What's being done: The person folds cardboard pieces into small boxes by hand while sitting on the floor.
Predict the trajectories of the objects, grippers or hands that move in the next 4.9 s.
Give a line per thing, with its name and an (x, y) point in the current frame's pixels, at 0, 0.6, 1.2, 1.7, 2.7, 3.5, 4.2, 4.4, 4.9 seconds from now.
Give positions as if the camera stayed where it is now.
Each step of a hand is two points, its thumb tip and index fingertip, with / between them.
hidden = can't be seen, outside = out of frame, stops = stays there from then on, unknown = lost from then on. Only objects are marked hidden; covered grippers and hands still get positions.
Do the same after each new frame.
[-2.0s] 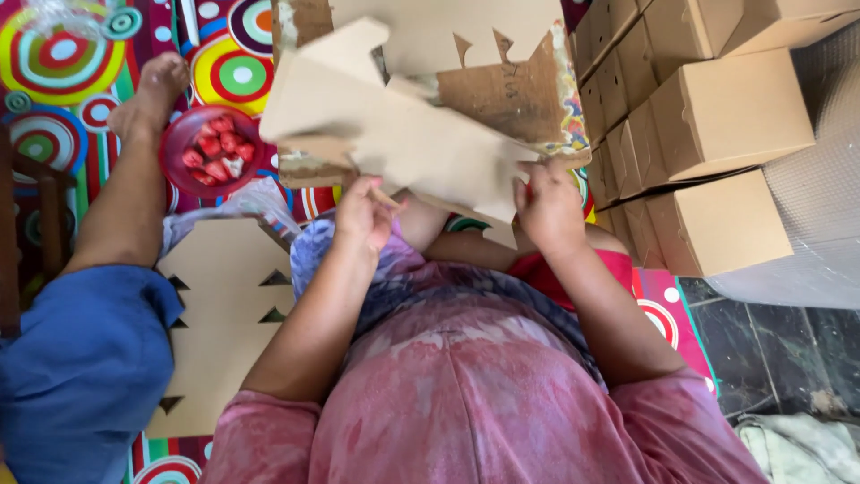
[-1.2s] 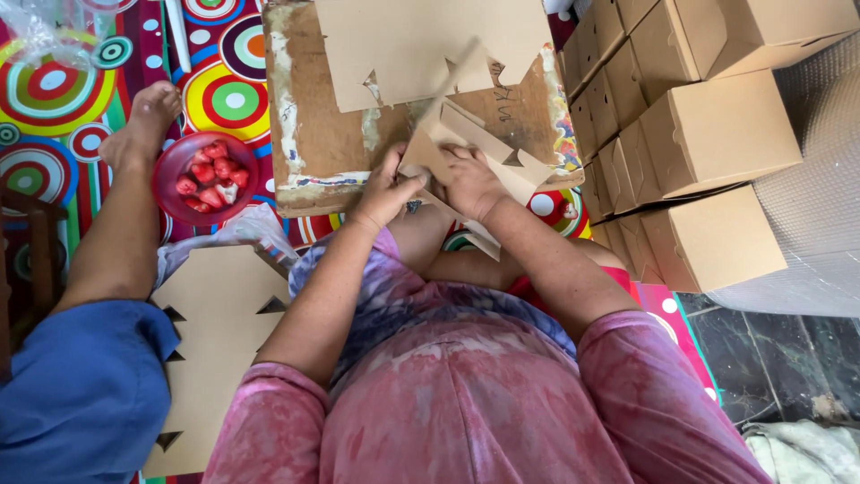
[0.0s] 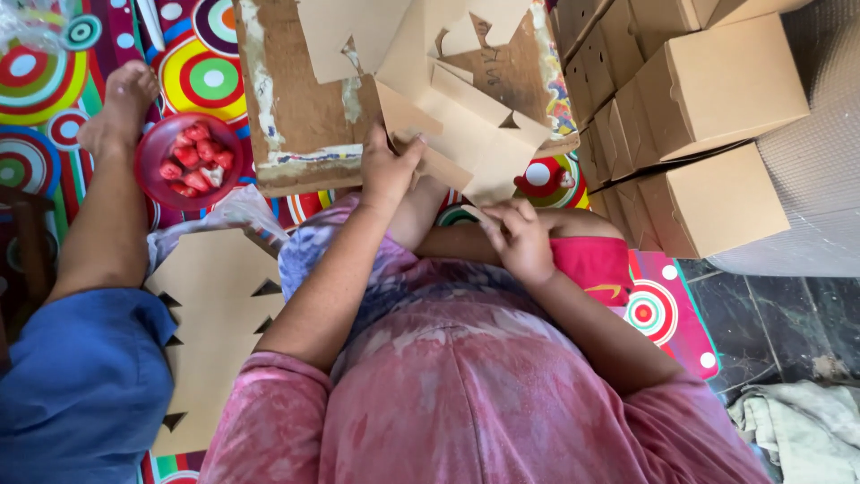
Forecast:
brown die-cut cardboard box blank: (454, 114) (444, 96) (448, 96) (436, 93) (388, 121) (395, 117) stops
left hand: (425, 140)/(388, 115) (432, 136)/(395, 128) (441, 138)/(398, 124) (428, 137)/(372, 121) (447, 147)/(441, 150) (455, 154)/(457, 161) (458, 157)/(458, 164) (455, 159)/(458, 168) (442, 142)/(453, 152)
right hand: (480, 221)/(482, 208) (467, 149)/(477, 149) (476, 154)/(483, 157) (477, 135)/(485, 133) (500, 146)/(505, 148) (501, 147)/(504, 148) (497, 144)/(486, 133) (500, 137)/(488, 124) (500, 132)/(482, 117)

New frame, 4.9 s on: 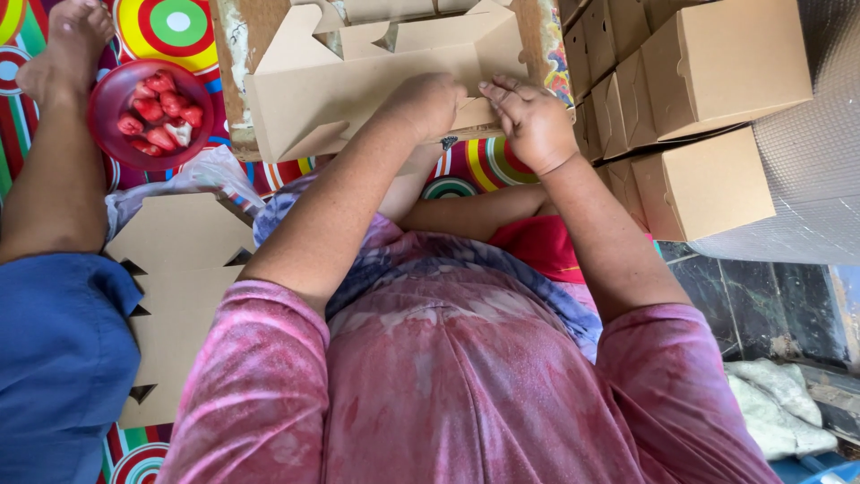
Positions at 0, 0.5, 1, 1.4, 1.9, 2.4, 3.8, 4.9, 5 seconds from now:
brown die-cut cardboard box blank: (390, 78) (390, 79) (388, 78) (396, 76) (387, 96) (430, 38) (459, 56) stops
left hand: (438, 111)/(448, 123) (460, 116)/(456, 131) (453, 110)/(450, 117) (457, 115)/(452, 126) (446, 130)/(441, 137) (436, 98)/(448, 105) (424, 117)/(422, 118) (424, 93)/(424, 96) (424, 93)/(426, 98)
right hand: (500, 104)/(482, 86) (483, 116)/(472, 95) (502, 97)/(505, 91) (479, 124)/(481, 119) (487, 135)/(477, 116) (473, 97)/(487, 108) (472, 98)/(475, 101) (476, 98)/(477, 99) (477, 102)/(487, 100)

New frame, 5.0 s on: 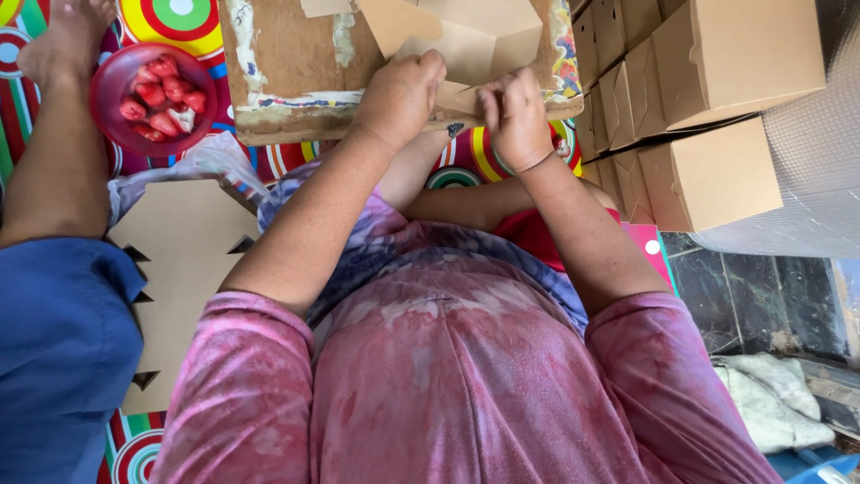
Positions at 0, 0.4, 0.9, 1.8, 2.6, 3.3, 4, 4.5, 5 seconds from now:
brown die-cut cardboard box blank: (464, 43) (469, 45) (465, 39) (461, 40) (470, 51) (462, 43) (468, 36) (469, 30) (482, 36)
left hand: (432, 78)/(434, 84) (434, 79)/(437, 81) (434, 86)/(437, 88) (432, 93)/(438, 97) (444, 93)/(436, 108) (436, 94)/(445, 98) (436, 96)/(446, 101) (457, 86)/(455, 85) (438, 92)/(446, 95)
right hand: (485, 89)/(495, 87) (485, 95)/(495, 97) (471, 94)/(480, 90) (470, 104)/(479, 90) (510, 107)/(521, 123) (494, 90)/(496, 86) (489, 91)/(501, 88) (481, 99)/(476, 63) (474, 97)/(483, 96)

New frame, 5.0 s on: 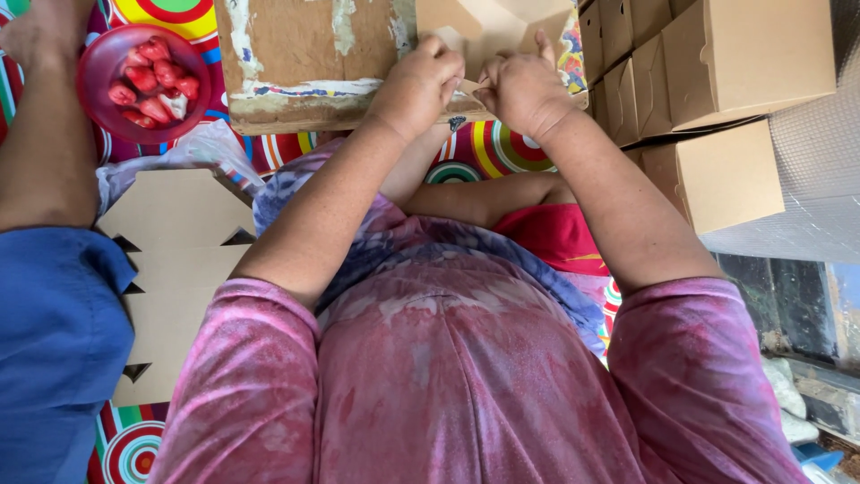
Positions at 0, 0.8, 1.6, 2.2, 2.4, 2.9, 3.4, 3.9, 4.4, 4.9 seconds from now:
brown die-cut cardboard box blank: (486, 32) (480, 32) (464, 21) (384, 26) (374, 31) (369, 43) (371, 56) (373, 70) (430, 29) (414, 20)
left hand: (439, 89)/(448, 93) (447, 98)/(438, 101) (427, 68)/(362, 9) (416, 85)/(417, 98) (419, 86)/(425, 85) (436, 81)/(436, 93) (437, 89)/(454, 88) (434, 113)/(434, 119) (426, 98)/(429, 103) (414, 85)/(423, 84)
right hand: (476, 94)/(485, 94) (476, 92)/(472, 95) (470, 79)/(462, 78) (464, 107)/(468, 65) (489, 93)/(504, 74) (495, 63)/(509, 62) (479, 74)/(499, 86) (478, 112)/(471, 103) (462, 100)/(469, 102) (465, 90)/(467, 86)

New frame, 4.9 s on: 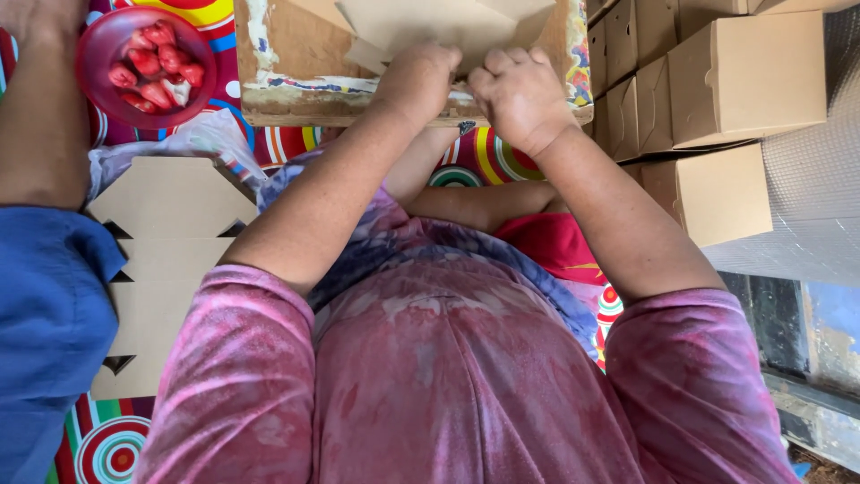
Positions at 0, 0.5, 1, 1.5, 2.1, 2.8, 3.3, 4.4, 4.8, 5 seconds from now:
brown die-cut cardboard box blank: (437, 24) (385, 28) (393, 29) (398, 29) (400, 35) (448, 42) (433, 42) (458, 46) stops
left hand: (431, 88)/(440, 87) (435, 72)/(459, 65) (434, 89)/(452, 89) (426, 79)/(445, 85) (359, 115)/(374, 95) (412, 95)/(416, 99) (413, 83)/(412, 83) (427, 95)/(421, 95) (422, 86)/(426, 81) (429, 83)/(431, 78)
right hand: (481, 96)/(483, 92) (485, 57)/(502, 68) (478, 101)/(475, 79) (487, 80)/(483, 75) (477, 92)/(483, 100) (462, 95)/(464, 104) (460, 100)/(457, 101) (475, 93)/(476, 100) (477, 97)/(476, 96) (471, 98)/(477, 103)

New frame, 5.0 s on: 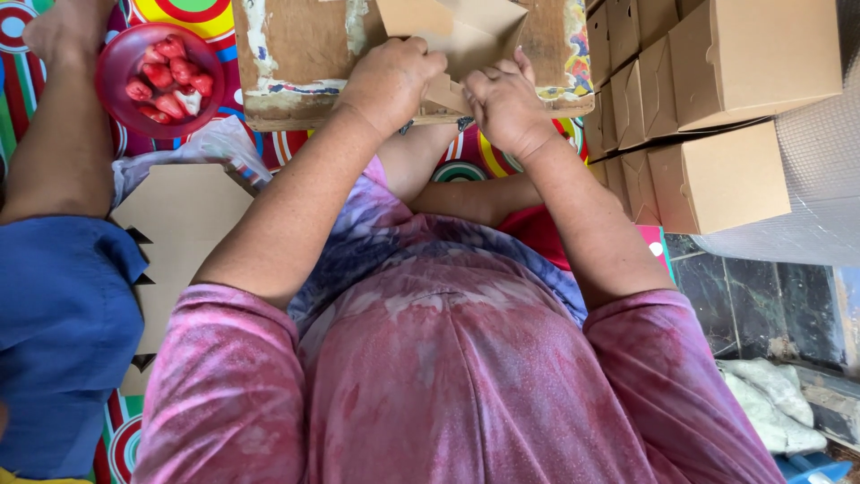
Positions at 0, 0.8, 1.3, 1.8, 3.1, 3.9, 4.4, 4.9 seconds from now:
brown die-cut cardboard box blank: (457, 40) (469, 30) (469, 32) (473, 39) (481, 32) (479, 28) (487, 24) (499, 36)
left hand: (425, 81)/(426, 76) (413, 85)/(434, 73) (441, 92)/(453, 55) (438, 95)/(436, 91) (446, 80)/(440, 90) (479, 123)/(434, 63) (466, 98)/(453, 54) (485, 114)/(443, 55)
right hand: (469, 94)/(475, 98) (456, 81)/(468, 81) (457, 86)/(454, 74) (490, 103)/(486, 98) (481, 78)/(483, 80) (469, 66)/(458, 47) (491, 80)/(496, 78) (492, 98)/(499, 88)

